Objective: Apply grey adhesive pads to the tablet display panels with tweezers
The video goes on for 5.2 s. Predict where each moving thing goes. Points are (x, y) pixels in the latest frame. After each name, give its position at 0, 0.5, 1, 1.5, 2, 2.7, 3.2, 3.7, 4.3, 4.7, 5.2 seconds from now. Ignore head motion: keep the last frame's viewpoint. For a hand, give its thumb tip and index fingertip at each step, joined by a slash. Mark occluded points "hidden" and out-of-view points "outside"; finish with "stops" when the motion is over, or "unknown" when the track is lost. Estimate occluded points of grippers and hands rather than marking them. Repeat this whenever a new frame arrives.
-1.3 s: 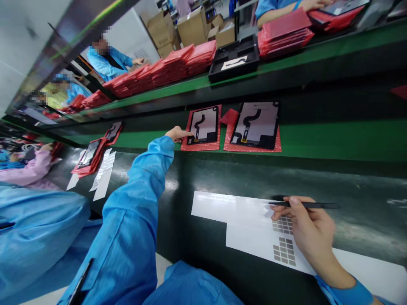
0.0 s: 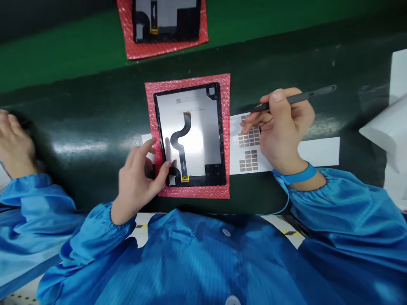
black tweezers: (293, 99) (285, 152) (282, 152) (281, 149) (282, 142) (251, 97) (253, 96) (253, 96) (302, 95) (284, 112) (284, 111)
small grey adhesive pad: hidden hidden hidden hidden (237, 161) (214, 121) (214, 120) (218, 126) stops
left hand: (167, 163)/(156, 138) (238, 196)/(246, 181) (236, 193)/(244, 179) (234, 193)/(246, 177) (235, 191)/(247, 177) (221, 156)/(220, 137) (221, 157)/(221, 135) (224, 155)/(222, 130) (225, 151)/(219, 127) (234, 167)/(239, 146) (236, 167)/(240, 146)
right hand: (287, 79)/(265, 100) (258, 153)/(256, 152) (255, 156)/(253, 154) (255, 155)/(254, 153) (261, 147)/(259, 151) (229, 104)/(233, 110) (229, 106)/(232, 111) (228, 107)/(232, 111) (268, 106)/(267, 107) (253, 123)/(252, 124) (254, 123)/(253, 124)

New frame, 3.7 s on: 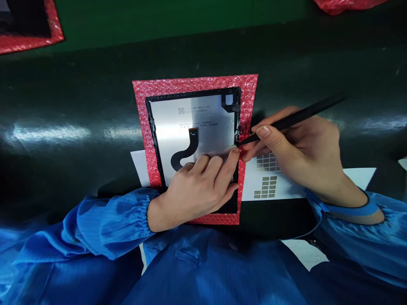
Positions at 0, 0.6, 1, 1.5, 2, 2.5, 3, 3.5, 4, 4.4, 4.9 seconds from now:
black tweezers: (291, 119) (377, 136) (331, 146) (330, 143) (327, 140) (326, 139) (321, 119) (175, 120) (172, 121) (171, 121) (188, 109)
small grey adhesive pad: hidden hidden hidden hidden (262, 158) (261, 157) (244, 148) (151, 146) (153, 144) (183, 139) hidden
left hand: (235, 180)/(234, 148) (238, 177)/(232, 145) (245, 191)/(252, 166) (247, 192)/(253, 166) (248, 191)/(253, 165) (247, 191)/(254, 165) (243, 212)/(238, 182) (192, 176)/(206, 154) (195, 178)/(204, 155) (192, 175)/(200, 161) (196, 182)/(188, 161)
right hand: (251, 129)/(254, 132) (311, 137)/(308, 136) (282, 151)/(278, 150) (281, 151)/(279, 150) (285, 145)/(282, 147) (282, 144)/(281, 146) (279, 117)/(278, 128) (152, 120)/(164, 130) (156, 122)/(161, 128) (155, 121)/(160, 127) (160, 104)/(174, 117)

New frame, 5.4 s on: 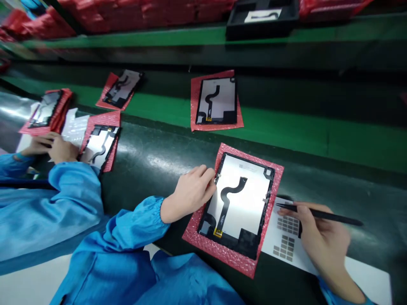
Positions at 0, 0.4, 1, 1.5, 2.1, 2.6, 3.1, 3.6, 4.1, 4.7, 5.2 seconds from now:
black tweezers: (319, 213) (314, 215) (317, 213) (317, 210) (316, 213) (327, 220) (315, 260) (313, 258) (325, 247) (302, 200) (301, 199)
tablet display panel on red bubble wrap: (237, 204) (251, 204) (253, 148) (255, 106) stops
tablet display panel on red bubble wrap: (217, 101) (217, 101) (217, 101) (196, 96) (243, 186) (239, 202) (238, 193) stops
small grey adhesive pad: hidden hidden hidden hidden hidden hidden hidden hidden (284, 243) (264, 201) (263, 202)
left hand: (210, 180)/(210, 183) (232, 175)/(226, 172) unknown
right hand: (298, 203)/(294, 205) (296, 207)/(288, 205) (300, 207)/(292, 206) (301, 204)/(290, 204) (302, 206)/(292, 204) (313, 212)/(299, 208) (288, 249)/(286, 247) (287, 247)/(285, 248) (301, 235)/(296, 240) (282, 194)/(279, 198) (279, 193)/(277, 197)

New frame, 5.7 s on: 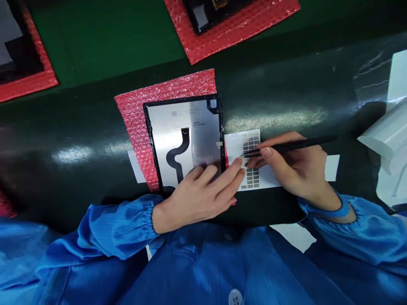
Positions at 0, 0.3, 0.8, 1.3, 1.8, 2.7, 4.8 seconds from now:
black tweezers: (289, 146) (287, 145) (284, 139) (263, 120) (171, 111) (174, 112) (288, 121)
small grey adhesive pad: hidden hidden (243, 156) (215, 147) (148, 139) (171, 139) hidden
left hand: (231, 192)/(238, 168) (235, 198)/(238, 168) (235, 197)/(238, 169) (226, 198)/(221, 169) (190, 175)/(195, 154) (181, 168)/(192, 155) unknown
right hand: (260, 147)/(257, 147) (256, 148)/(253, 150) (256, 145)/(254, 149) (232, 121)/(236, 131) (145, 113)/(161, 121) (151, 118)/(163, 124) (274, 120)/(261, 122)

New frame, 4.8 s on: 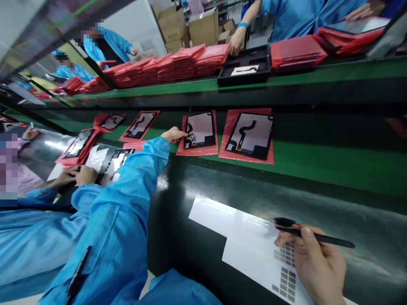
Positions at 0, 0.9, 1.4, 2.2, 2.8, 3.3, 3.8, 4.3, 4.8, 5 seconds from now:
black tweezers: (315, 236) (302, 229) (338, 294) (316, 299) (304, 244) (287, 217) (285, 217) (308, 226) (318, 264) (316, 263)
tablet display panel on red bubble wrap: hidden (219, 207) (230, 213) stops
small grey adhesive pad: hidden hidden hidden (271, 283) (262, 244) (254, 223) stops
right hand: (302, 229)/(292, 227) (297, 220)/(288, 220) (306, 274)/(302, 273) (285, 284)/(284, 285) (281, 236)/(282, 241) (266, 212)/(269, 216) (264, 213)/(267, 217) (283, 218)/(285, 221) (287, 255)/(285, 253) (287, 253)/(284, 254)

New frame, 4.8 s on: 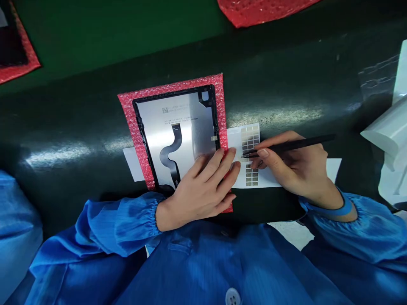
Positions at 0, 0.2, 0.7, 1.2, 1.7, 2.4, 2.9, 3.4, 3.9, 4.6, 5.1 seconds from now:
black tweezers: (289, 146) (287, 145) (285, 140) (287, 135) (181, 108) (164, 110) (164, 109) (167, 102) (211, 119) hidden hidden
tablet display panel on red bubble wrap: (178, 142) (178, 142) (178, 142) (178, 142) (178, 142) (178, 142) (178, 142) (178, 142) (210, 177) hidden hidden
small grey adhesive pad: hidden hidden (242, 155) (239, 156) (153, 142) (148, 136) (173, 136) hidden hidden hidden hidden
left hand: (235, 193)/(238, 164) (235, 193)/(237, 164) (234, 191)/(237, 165) (237, 194)/(239, 163) (198, 184)/(196, 149) (183, 171)/(192, 150) (183, 170)/(188, 155) (192, 192)/(193, 156) (166, 165)/(165, 172) unknown
right hand: (256, 152)/(253, 151) (255, 151)/(252, 153) (253, 147)/(254, 149) (260, 140)/(259, 145) (158, 106)/(173, 119) (149, 114)/(156, 121) (149, 115)/(156, 121) (137, 105)/(158, 115) (174, 118)/(189, 119) unknown

